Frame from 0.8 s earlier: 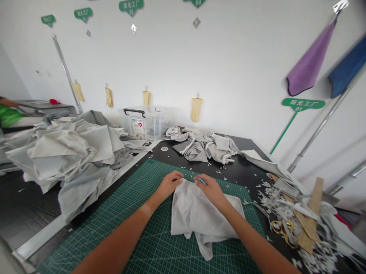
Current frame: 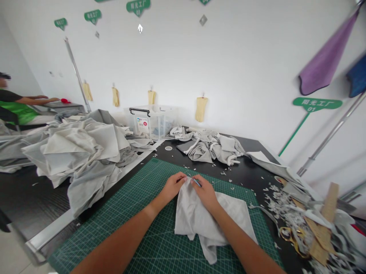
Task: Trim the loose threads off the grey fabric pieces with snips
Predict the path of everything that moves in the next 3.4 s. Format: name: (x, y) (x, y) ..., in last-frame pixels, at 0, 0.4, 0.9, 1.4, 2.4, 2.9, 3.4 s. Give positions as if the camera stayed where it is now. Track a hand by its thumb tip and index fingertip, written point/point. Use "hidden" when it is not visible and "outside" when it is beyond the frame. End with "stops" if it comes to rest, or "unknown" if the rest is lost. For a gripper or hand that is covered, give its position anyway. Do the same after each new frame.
right hand: (193, 180)/(191, 180) (192, 181)/(192, 183) (192, 180)/(192, 184) (191, 181)/(192, 187) stops

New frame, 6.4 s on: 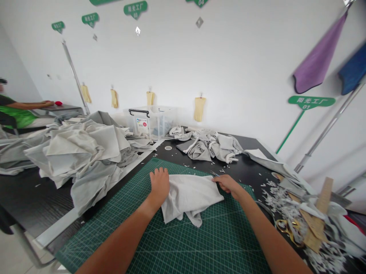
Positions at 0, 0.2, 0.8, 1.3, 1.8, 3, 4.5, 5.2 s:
left hand: (164, 176)/(167, 174) (169, 174)/(172, 173) (201, 178)/(203, 172) (207, 175)/(207, 175) (205, 173)/(206, 174) stops
right hand: (213, 179)/(221, 183) (214, 177)/(224, 181) (214, 178)/(214, 179) (214, 178)/(214, 178) (214, 172)/(215, 179) (212, 174)/(213, 182) stops

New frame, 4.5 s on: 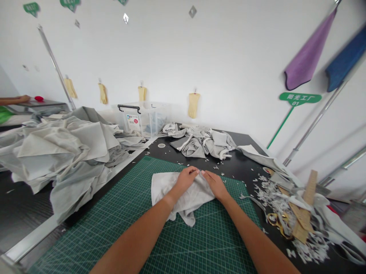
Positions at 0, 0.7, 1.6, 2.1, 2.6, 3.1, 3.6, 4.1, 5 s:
light grey cloth: (185, 198) (185, 198) (186, 198) (184, 197) (182, 196) (182, 194) (179, 199) (180, 190) (179, 221)
blue thread snips: (207, 175) (205, 174) (207, 174) (206, 176) (202, 181) (206, 188) (205, 189) (209, 190) hidden
left hand: (198, 171)/(200, 173) (198, 171)/(199, 172) (198, 170)/(199, 171) (179, 163)/(181, 163) (170, 163)/(172, 162) (174, 163)/(175, 163) (178, 154)/(181, 155) (167, 133)/(171, 134) (128, 136)/(129, 137)
right hand: (204, 172)/(203, 180) (203, 172)/(205, 180) (202, 173)/(204, 178) (200, 178)/(205, 184) (201, 185)/(202, 187) (203, 190)/(206, 191) (201, 191)/(203, 195) (204, 190)/(203, 193) unknown

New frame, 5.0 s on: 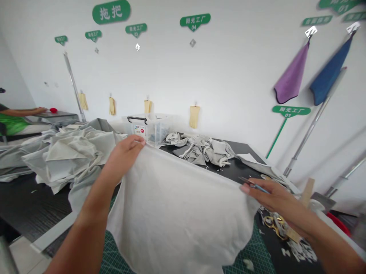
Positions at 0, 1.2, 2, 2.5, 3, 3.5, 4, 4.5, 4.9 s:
light grey cloth: (183, 209) (167, 208) (164, 207) (166, 209) (167, 211) (171, 238) (182, 226) (202, 201) (208, 200)
blue thread snips: hidden (222, 195) (224, 194) (224, 194) (222, 195) (223, 194) (234, 185) (274, 171) (301, 168)
left hand: (145, 142)/(145, 143) (211, 194)/(211, 193) (211, 192)/(211, 192) (210, 189)/(211, 191) (212, 193)/(214, 195) (213, 194)/(213, 195) (194, 187)/(193, 187) (159, 167)/(160, 170) (149, 171)/(148, 176)

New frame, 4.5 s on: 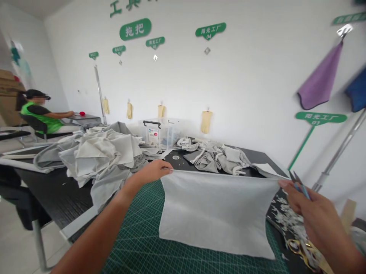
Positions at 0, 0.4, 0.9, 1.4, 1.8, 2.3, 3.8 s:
light grey cloth: (216, 212) (224, 212) (232, 209) (225, 198) (224, 233) (176, 198) (137, 157)
blue thread snips: (301, 187) (338, 187) outside outside (262, 188) (238, 200) (218, 214)
left hand: (172, 172)/(173, 174) (164, 174)/(163, 179) (155, 162)/(153, 166) (154, 144)/(156, 144) (232, 215)/(239, 220) (158, 152)/(160, 151) (143, 168)/(145, 164)
right hand: (281, 182)/(282, 186) (308, 182)/(310, 184) (343, 178)/(350, 183) (345, 179)/(355, 183) (244, 188)/(241, 193) (226, 199)/(226, 205) (209, 215)/(211, 223)

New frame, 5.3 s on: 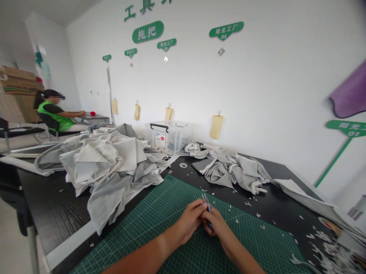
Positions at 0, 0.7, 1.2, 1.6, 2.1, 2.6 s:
blue thread snips: (207, 204) (198, 197) (197, 196) (196, 195) (199, 199) (203, 214)
dark grey fabric piece: (201, 164) (201, 164) (201, 164) (202, 163) (201, 167) (256, 211)
left hand: (208, 204)/(211, 208) (197, 194)/(201, 198) (196, 192)/(200, 198) (196, 192)/(199, 198) (199, 196)/(200, 201) (207, 213)/(201, 213)
right hand: (200, 211)/(201, 212) (209, 181)/(206, 182) (200, 173)/(198, 169) (201, 171)/(199, 170) (211, 163)/(209, 165) (280, 201)/(270, 200)

